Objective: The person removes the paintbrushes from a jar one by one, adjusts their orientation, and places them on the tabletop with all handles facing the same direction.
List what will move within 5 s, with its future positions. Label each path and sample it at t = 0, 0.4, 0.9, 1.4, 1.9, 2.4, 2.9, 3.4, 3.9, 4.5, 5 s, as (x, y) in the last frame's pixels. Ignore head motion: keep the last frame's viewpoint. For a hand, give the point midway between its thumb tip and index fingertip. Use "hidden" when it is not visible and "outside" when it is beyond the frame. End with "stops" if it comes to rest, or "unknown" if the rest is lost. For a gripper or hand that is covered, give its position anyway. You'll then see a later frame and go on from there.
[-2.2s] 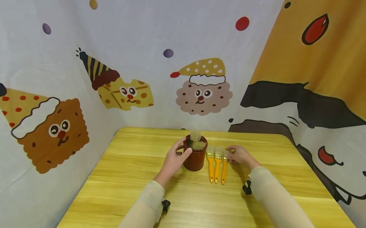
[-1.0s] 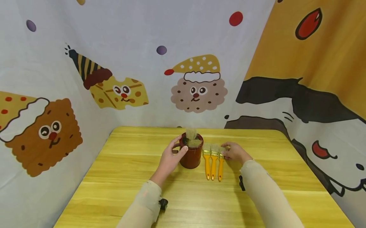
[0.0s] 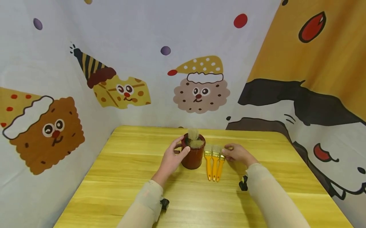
narrow orange-handled paintbrush: hidden hidden hidden hidden (193, 140) (192, 139) (193, 137) (202, 126) (222, 120) (235, 132) (236, 153)
right hand: (226, 149) (223, 131) (198, 130) (194, 132) (192, 134) (191, 136) (193, 131) (202, 116) (228, 108) (239, 121) (238, 138)

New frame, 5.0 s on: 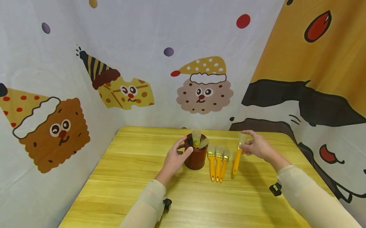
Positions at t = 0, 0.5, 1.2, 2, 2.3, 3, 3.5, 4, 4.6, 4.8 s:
narrow orange-handled paintbrush: (239, 153) (236, 164) (232, 166) (229, 167) (229, 166) (229, 168) (225, 172) stops
right hand: (241, 139) (239, 150) (234, 154) (233, 155) (233, 155) (233, 154) (239, 145) (225, 127) (198, 128) (197, 129)

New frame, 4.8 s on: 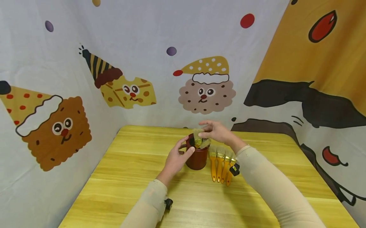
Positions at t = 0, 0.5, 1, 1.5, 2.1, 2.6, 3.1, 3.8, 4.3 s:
large orange-handled paintbrush: (198, 140) (198, 140) (197, 137) (198, 137) (213, 115) (221, 115) (229, 118) (241, 129) (248, 139)
right hand: (199, 129) (197, 131) (194, 134) (196, 131) (220, 101) (229, 102) (237, 105) (251, 117) (261, 130)

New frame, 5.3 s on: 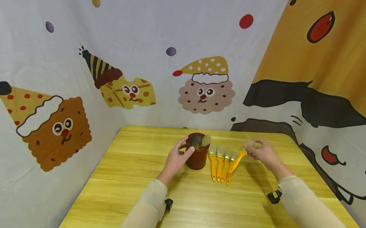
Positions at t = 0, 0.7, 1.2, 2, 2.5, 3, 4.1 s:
large orange-handled paintbrush: (242, 155) (240, 168) (239, 172) (238, 172) (237, 172) (238, 172) (233, 176)
right hand: (251, 143) (247, 155) (245, 159) (244, 161) (244, 161) (243, 161) (242, 134)

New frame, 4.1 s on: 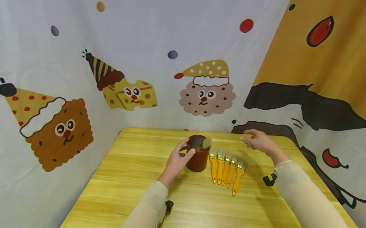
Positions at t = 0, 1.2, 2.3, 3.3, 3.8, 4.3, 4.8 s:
wide orange-handled paintbrush: (206, 143) (206, 143) (203, 143) (194, 139) (194, 139) (201, 134) (233, 119)
right hand: (243, 136) (205, 137) (203, 143) (192, 138) (193, 139) (201, 126) (238, 107)

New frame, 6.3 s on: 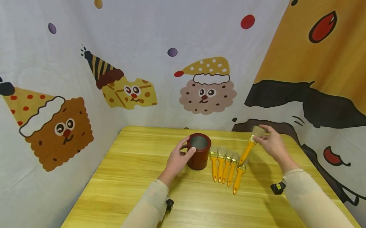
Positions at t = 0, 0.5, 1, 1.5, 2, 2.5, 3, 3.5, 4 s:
wide orange-handled paintbrush: (251, 143) (248, 146) (243, 148) (241, 149) (240, 150) (243, 154) (250, 170) (249, 176) (249, 176)
right hand: (259, 131) (254, 134) (250, 136) (248, 137) (246, 138) (248, 140) (255, 156) (254, 162) (254, 163)

